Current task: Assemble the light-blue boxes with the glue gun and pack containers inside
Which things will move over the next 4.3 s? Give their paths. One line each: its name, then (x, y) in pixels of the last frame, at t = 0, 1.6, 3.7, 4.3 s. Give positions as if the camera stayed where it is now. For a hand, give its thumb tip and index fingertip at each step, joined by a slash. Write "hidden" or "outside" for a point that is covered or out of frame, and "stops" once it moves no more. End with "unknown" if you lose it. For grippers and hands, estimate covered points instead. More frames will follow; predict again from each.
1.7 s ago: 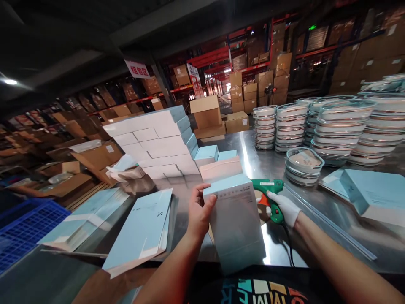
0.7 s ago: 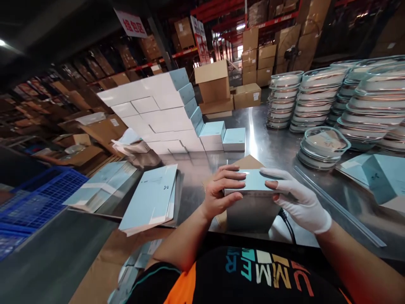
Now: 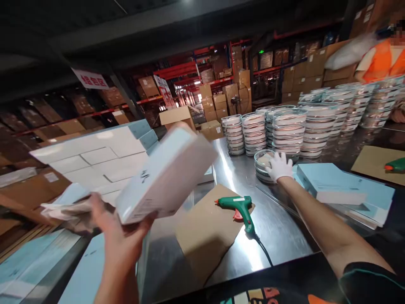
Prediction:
light-blue box: (166, 176) hidden (204, 221) (208, 220)
green glue gun: (239, 208) (239, 208) (242, 194) (243, 207)
right hand: (261, 164)/(263, 160) (249, 213)/(239, 186) (231, 203)/(232, 206) (213, 198)/(212, 190)

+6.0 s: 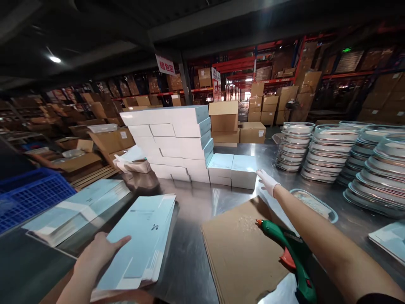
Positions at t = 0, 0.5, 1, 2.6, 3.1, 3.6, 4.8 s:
light-blue box: (139, 239) (233, 257) (286, 299) outside outside outside (247, 265)
left hand: (131, 231)/(108, 236) (199, 263)/(208, 250) (261, 281)/(219, 213) outside/(256, 274) outside/(257, 282) outside/(259, 280) (228, 260)/(216, 227)

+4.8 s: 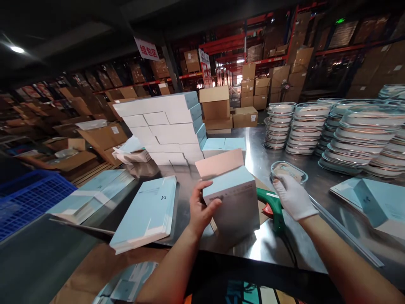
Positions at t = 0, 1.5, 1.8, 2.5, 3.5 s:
light-blue box: (231, 198) (240, 205) (238, 208) (245, 208) (230, 180)
green glue gun: (272, 205) (287, 182) (269, 201) (272, 225) (272, 225)
pair of lidded glass containers: (289, 173) (289, 173) (289, 173) (289, 173) (294, 164)
left hand: (219, 201)/(210, 185) (231, 195)/(221, 183) (223, 192)/(216, 180) (237, 208)/(236, 195) (219, 202)/(203, 182)
right hand: (266, 185)/(270, 185) (271, 187)/(270, 190) (268, 188)/(272, 200) (263, 206)/(255, 197) (307, 162)/(307, 167)

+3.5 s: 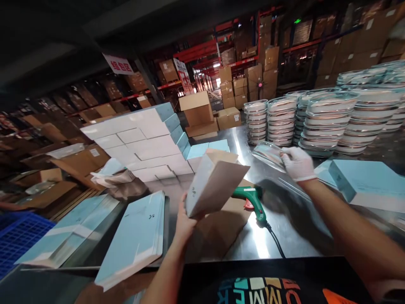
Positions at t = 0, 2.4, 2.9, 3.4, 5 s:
light-blue box: (214, 183) (232, 205) (232, 205) (229, 207) (199, 145)
green glue gun: (252, 198) hidden (266, 189) (264, 197) (262, 200)
left hand: (205, 208)/(188, 191) (221, 204)/(217, 194) (224, 206)/(219, 196) (210, 199)/(210, 192) (198, 209)/(196, 202)

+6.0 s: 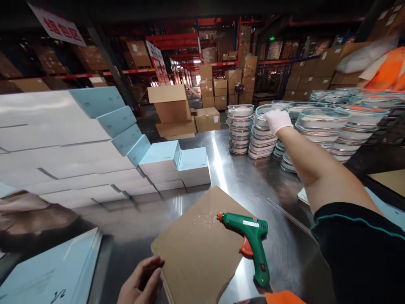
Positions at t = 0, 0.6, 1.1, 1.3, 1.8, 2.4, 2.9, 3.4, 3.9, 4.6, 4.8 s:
tall stack of lidded glass containers: (265, 133) (261, 163) (261, 163) (261, 163) (263, 159) (262, 161) (261, 165) (260, 167) (267, 173) (263, 171) (264, 172)
left hand: (159, 268)/(160, 261) (158, 267)/(159, 256) (157, 268)/(155, 258) (164, 268)/(161, 258) (167, 267)/(166, 262) (247, 145)/(245, 123) (257, 153)/(261, 134) (268, 157)/(264, 140) (275, 163)/(268, 130) (269, 187)/(246, 154) (271, 190)/(248, 156)
right hand: (269, 118)/(268, 119) (280, 141)/(274, 141) (300, 229)/(299, 226) (290, 204)/(288, 189) (276, 145)/(267, 142) (290, 160)/(283, 151) (282, 161)/(280, 161) (279, 157)/(274, 157) (294, 168)/(291, 169) (288, 160)/(287, 162) (291, 161)/(290, 165)

